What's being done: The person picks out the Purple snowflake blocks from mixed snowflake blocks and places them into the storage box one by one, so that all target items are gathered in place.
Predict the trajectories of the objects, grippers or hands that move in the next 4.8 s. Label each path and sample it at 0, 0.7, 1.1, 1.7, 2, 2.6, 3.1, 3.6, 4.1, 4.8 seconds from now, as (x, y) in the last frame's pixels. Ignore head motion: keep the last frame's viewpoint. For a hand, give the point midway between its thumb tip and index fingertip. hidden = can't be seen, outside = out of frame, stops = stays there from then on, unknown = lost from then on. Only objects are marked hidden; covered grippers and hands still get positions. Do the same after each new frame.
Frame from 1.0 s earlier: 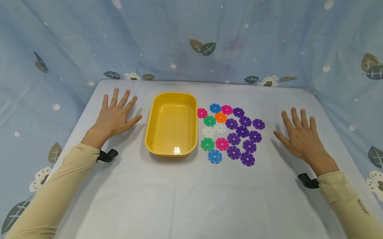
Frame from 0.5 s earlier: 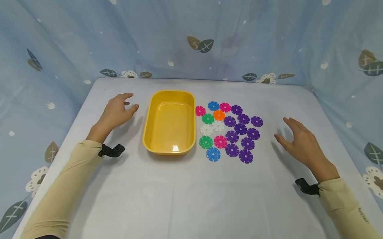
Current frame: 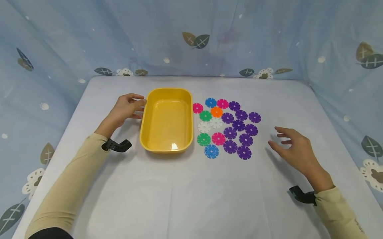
left hand: (142, 98) (145, 100) (145, 99) (145, 99) (145, 99) (145, 100) (145, 100) (145, 100) (146, 101) (146, 106)
right hand: (273, 137) (252, 152) (246, 155) (243, 155) (242, 155) (241, 156) (243, 155) (244, 156) (244, 156) (241, 156)

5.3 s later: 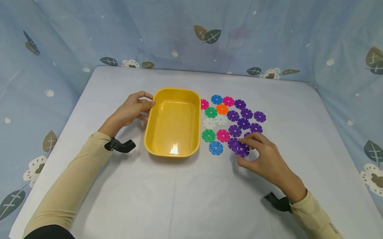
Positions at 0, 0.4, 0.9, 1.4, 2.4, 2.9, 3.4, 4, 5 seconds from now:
purple snowflake block: (242, 149) (226, 146) (207, 144) (188, 141) (167, 139) (163, 142) (161, 144) stops
right hand: (237, 152) (220, 149) (201, 147) (181, 144) (159, 141) (156, 146) (154, 147) stops

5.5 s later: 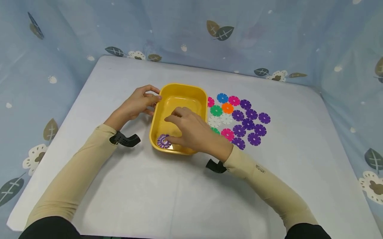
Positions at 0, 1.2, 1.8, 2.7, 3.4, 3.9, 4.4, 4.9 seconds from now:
right hand: (164, 131) (258, 137) (257, 142) (253, 140) (252, 141) (253, 142) (254, 141) (254, 138)

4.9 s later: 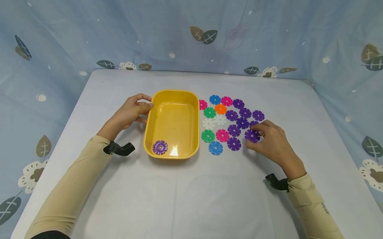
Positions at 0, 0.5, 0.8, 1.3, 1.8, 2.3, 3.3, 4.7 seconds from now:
purple snowflake block: (253, 135) (246, 132) (235, 130) (215, 126) (195, 124) (176, 126) (165, 130) (160, 132)
right hand: (248, 137) (241, 134) (230, 132) (209, 129) (189, 126) (169, 129) (157, 134) (153, 134)

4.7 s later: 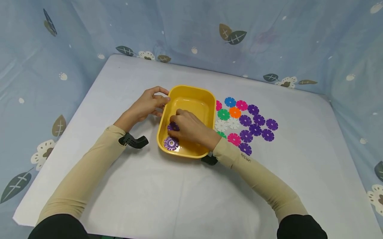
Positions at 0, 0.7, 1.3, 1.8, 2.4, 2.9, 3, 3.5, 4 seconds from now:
right hand: (167, 129) (168, 128) (183, 113) (240, 99) (276, 123) (274, 136) (273, 137) (270, 139) (270, 139)

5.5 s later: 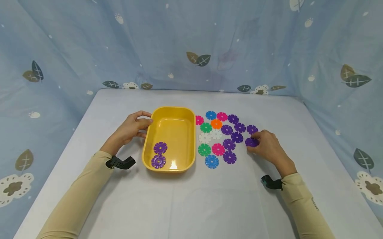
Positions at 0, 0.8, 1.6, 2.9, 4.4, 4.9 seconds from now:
purple snowflake block: (252, 142) (249, 135) (236, 127) (184, 117) (159, 124) (157, 129)
right hand: (250, 144) (246, 137) (230, 128) (179, 118) (153, 126) (151, 133)

